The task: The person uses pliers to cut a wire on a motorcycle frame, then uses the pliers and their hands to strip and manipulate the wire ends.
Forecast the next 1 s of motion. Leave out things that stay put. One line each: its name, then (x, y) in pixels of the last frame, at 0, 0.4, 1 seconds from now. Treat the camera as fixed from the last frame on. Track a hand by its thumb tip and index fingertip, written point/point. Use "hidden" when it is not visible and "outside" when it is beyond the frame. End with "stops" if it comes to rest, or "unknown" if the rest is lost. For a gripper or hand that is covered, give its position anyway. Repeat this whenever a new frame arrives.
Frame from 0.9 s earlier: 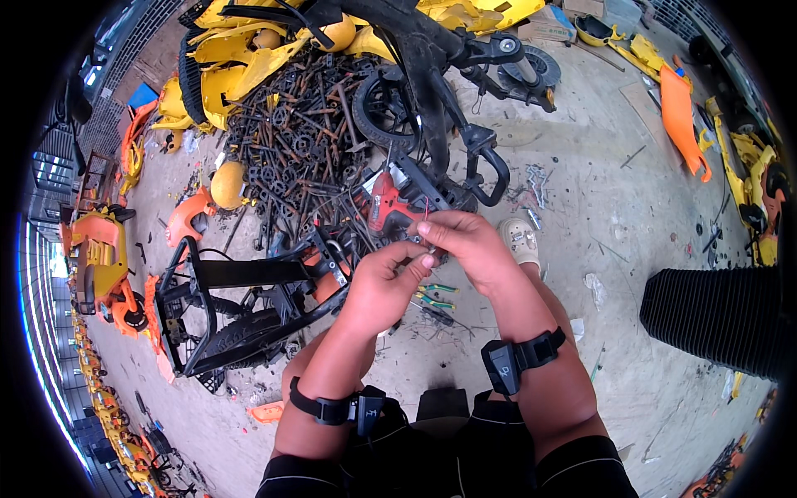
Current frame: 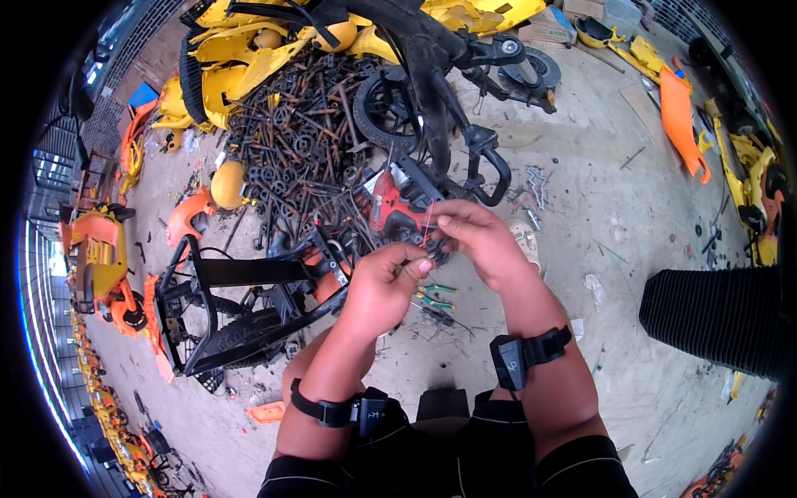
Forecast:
right hand: (445, 209)/(433, 216) (424, 231)/(419, 234) (430, 222)/(423, 225)

